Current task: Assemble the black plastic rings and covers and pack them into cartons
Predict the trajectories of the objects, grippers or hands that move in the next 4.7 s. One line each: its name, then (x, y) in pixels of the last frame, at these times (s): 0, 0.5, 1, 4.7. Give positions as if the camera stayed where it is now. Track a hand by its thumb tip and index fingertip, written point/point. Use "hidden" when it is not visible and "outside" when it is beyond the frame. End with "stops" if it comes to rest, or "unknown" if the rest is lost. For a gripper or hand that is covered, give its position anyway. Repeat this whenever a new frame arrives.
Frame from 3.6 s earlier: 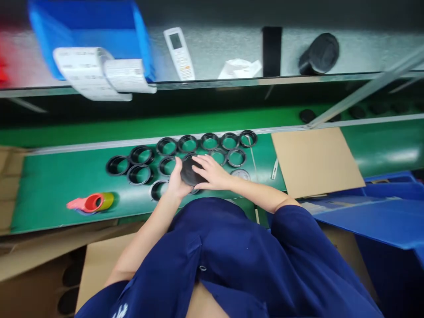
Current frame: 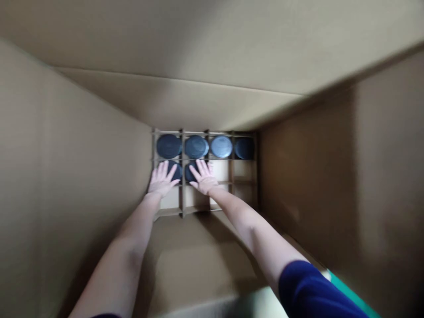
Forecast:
right hand: (189, 184)/(189, 168) (314, 300)/(290, 282) unknown

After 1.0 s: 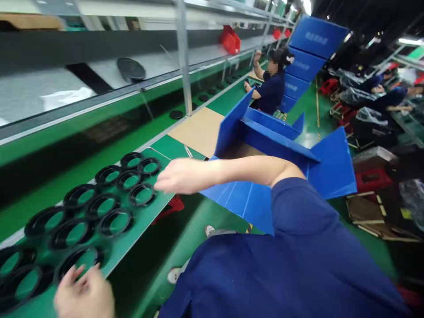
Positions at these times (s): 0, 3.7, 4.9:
brown cardboard sheet: hidden (205, 109) (198, 133)
blue corrugated plastic box: (272, 168) (272, 168) (257, 175)
metal tweezers: (189, 152) hidden (177, 149)
left hand: (102, 257)/(83, 252) (198, 109)/(201, 111) (184, 148)/(179, 145)
right hand: (166, 191)/(167, 188) (244, 190)/(249, 177) (237, 188)/(248, 175)

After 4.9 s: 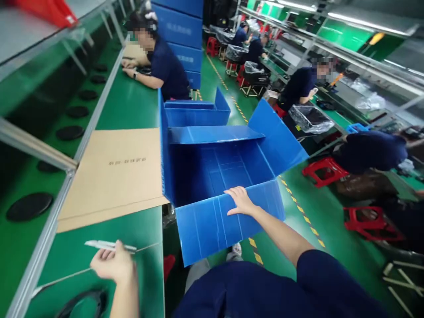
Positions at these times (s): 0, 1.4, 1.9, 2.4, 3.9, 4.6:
blue corrugated plastic box: (222, 172) (274, 152) (281, 151) (262, 152) (309, 134) (299, 133)
metal tweezers: (111, 246) (319, 215) (319, 168) (284, 156) (281, 114) (277, 146)
left hand: (124, 239)/(108, 242) (318, 122)/(309, 121) unknown
right hand: (227, 214)/(225, 191) (325, 203)/(310, 204) (331, 159)/(314, 151) (286, 160)/(277, 150) (288, 118)/(278, 115) (282, 149)/(274, 145)

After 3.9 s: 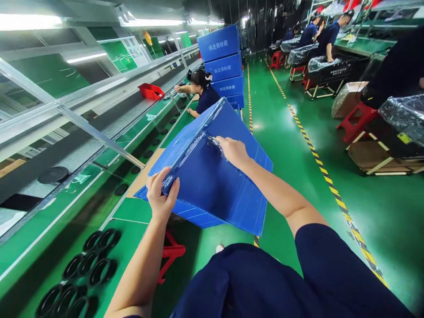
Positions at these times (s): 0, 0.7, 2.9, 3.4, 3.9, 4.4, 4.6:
blue corrugated plastic box: (209, 168) (221, 163) hidden hidden hidden (187, 167) (182, 174)
metal tweezers: (215, 140) (249, 172) (266, 193) (264, 208) (291, 218) (251, 147) (232, 175)
right hand: (223, 144)/(217, 141) (255, 177)/(247, 170) (266, 193)/(263, 192) (265, 208)/(261, 207) (288, 216)/(284, 220) (253, 144)/(248, 147) (231, 171)/(230, 179)

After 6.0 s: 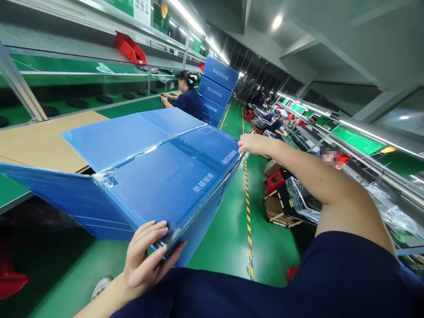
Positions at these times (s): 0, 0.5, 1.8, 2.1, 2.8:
blue corrugated plastic box: (152, 168) (172, 188) (104, 152) (117, 159) (187, 180)
metal tweezers: (244, 150) (247, 130) hidden hidden hidden
left hand: (174, 239)/(166, 252) (178, 220)/(181, 212) unknown
right hand: (243, 150)/(244, 156) (238, 126)/(240, 127) (115, 139)/(124, 139) (137, 138)/(143, 132) (240, 146)/(238, 138)

